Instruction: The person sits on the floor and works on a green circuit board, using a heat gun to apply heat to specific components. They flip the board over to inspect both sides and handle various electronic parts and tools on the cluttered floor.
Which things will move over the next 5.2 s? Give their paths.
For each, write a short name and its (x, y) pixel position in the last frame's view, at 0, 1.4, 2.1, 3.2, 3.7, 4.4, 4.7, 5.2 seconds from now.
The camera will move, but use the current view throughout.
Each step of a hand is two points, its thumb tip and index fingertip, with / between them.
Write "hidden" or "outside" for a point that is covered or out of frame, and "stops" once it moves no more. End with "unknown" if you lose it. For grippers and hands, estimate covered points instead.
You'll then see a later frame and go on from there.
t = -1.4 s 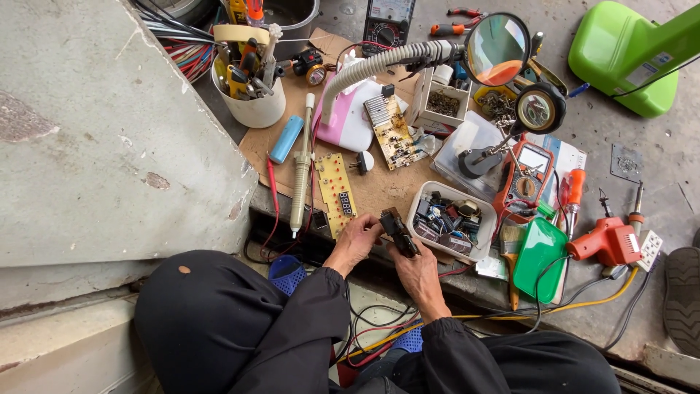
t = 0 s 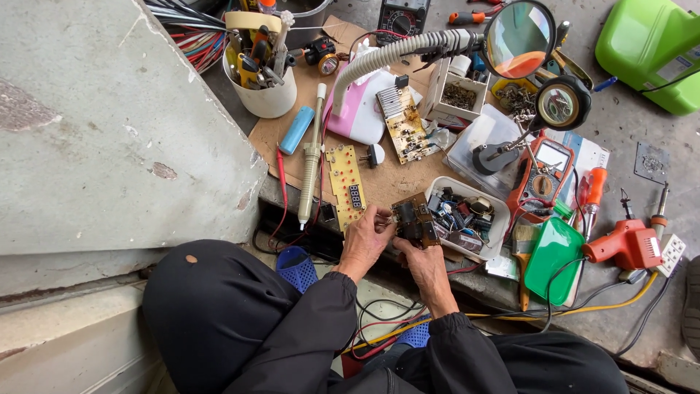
green and brown circuit board: (415, 221) (414, 219) (419, 219) (417, 219) (457, 231) (451, 279) (442, 283) (440, 278)
left hand: (395, 227)/(388, 217) (397, 227)/(389, 220) (396, 227)/(388, 219) (399, 226)/(389, 219) (399, 221)/(385, 206) (434, 260)/(445, 240) (428, 265)/(435, 248) (409, 253)/(416, 275)
right hand: (396, 240)/(397, 243) (399, 239)/(397, 245) (401, 241)/(398, 248) (400, 241)/(397, 251) (434, 235)/(427, 234) (463, 268)/(427, 268) (449, 275)/(419, 269) (432, 279)/(403, 278)

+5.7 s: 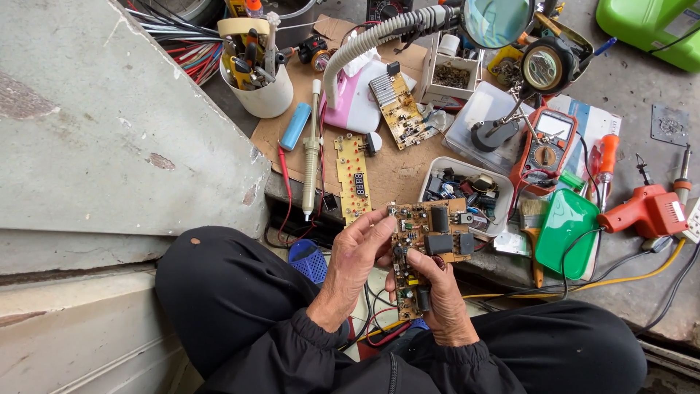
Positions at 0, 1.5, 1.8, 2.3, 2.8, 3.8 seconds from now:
green and brown circuit board: (427, 246) (415, 226) (414, 229) (410, 234) (409, 235) (388, 235)
left hand: (391, 226)/(400, 212) (384, 242)/(380, 214) (376, 235)/(378, 215) (385, 234)/(378, 212) (381, 237)/(375, 216) (402, 240)/(381, 222)
right hand: (414, 253)/(394, 250) (422, 252)/(425, 236) (410, 256)/(415, 241) (422, 245)/(422, 256) (423, 246)/(418, 250) (396, 252)/(397, 257)

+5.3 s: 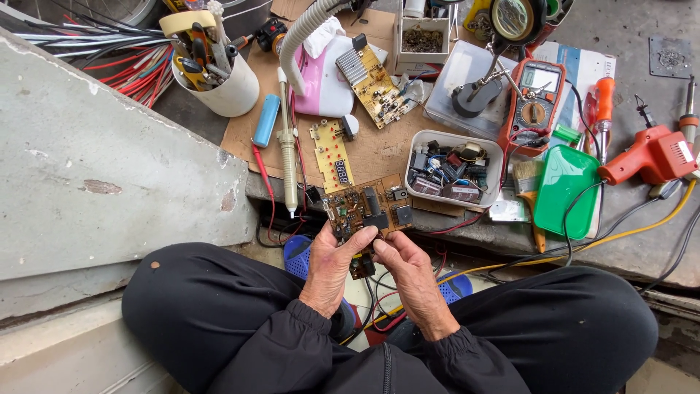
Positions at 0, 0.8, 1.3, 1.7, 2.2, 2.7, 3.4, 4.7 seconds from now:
green and brown circuit board: (367, 219) (363, 224) (362, 225) (361, 227) (361, 227) (369, 220) (368, 228) (375, 238)
left hand: (369, 235)/(366, 218) (363, 232)/(363, 223) (362, 233)/(362, 225) (369, 229)/(362, 222) (368, 230)/(361, 223) (365, 234)/(344, 214) (345, 225)/(370, 220) (347, 242)/(355, 230)
right hand: (379, 247)/(369, 238) (378, 241)/(374, 249) (377, 242)/(376, 251) (371, 238)/(374, 251) (370, 239)/(375, 251) (367, 250)/(370, 239) (389, 245)/(394, 224) (426, 233)/(403, 226)

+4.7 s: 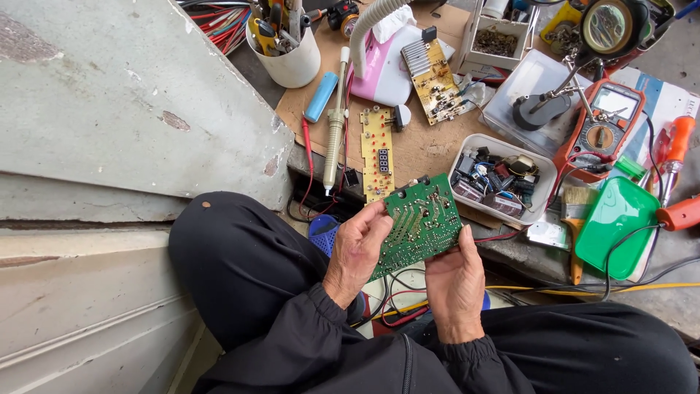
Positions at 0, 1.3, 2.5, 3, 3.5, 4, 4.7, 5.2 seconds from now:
green and brown circuit board: (416, 224) (415, 220) (443, 211) (445, 208) (448, 216) (454, 224) (452, 229) (449, 229)
left hand: (388, 223)/(397, 213) (389, 203)/(395, 194) (389, 236)/(387, 216) (395, 232)/(390, 209) (395, 236)/(399, 225) (400, 244)/(408, 217) (409, 249)/(404, 221) (405, 246)/(403, 221)
right hand: (468, 229)/(445, 218) (463, 224)/(455, 218) (485, 224)/(478, 220) (482, 224)/(474, 219) (483, 224)/(472, 216) (491, 233)/(482, 207) (486, 239)/(474, 207) (485, 238)/(472, 206)

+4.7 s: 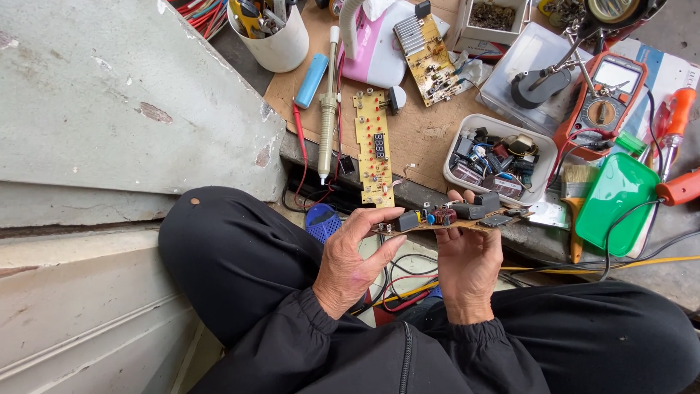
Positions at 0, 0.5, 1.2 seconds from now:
right hand: (483, 225)/(471, 193) (482, 225)/(469, 192) (472, 223)/(456, 194)

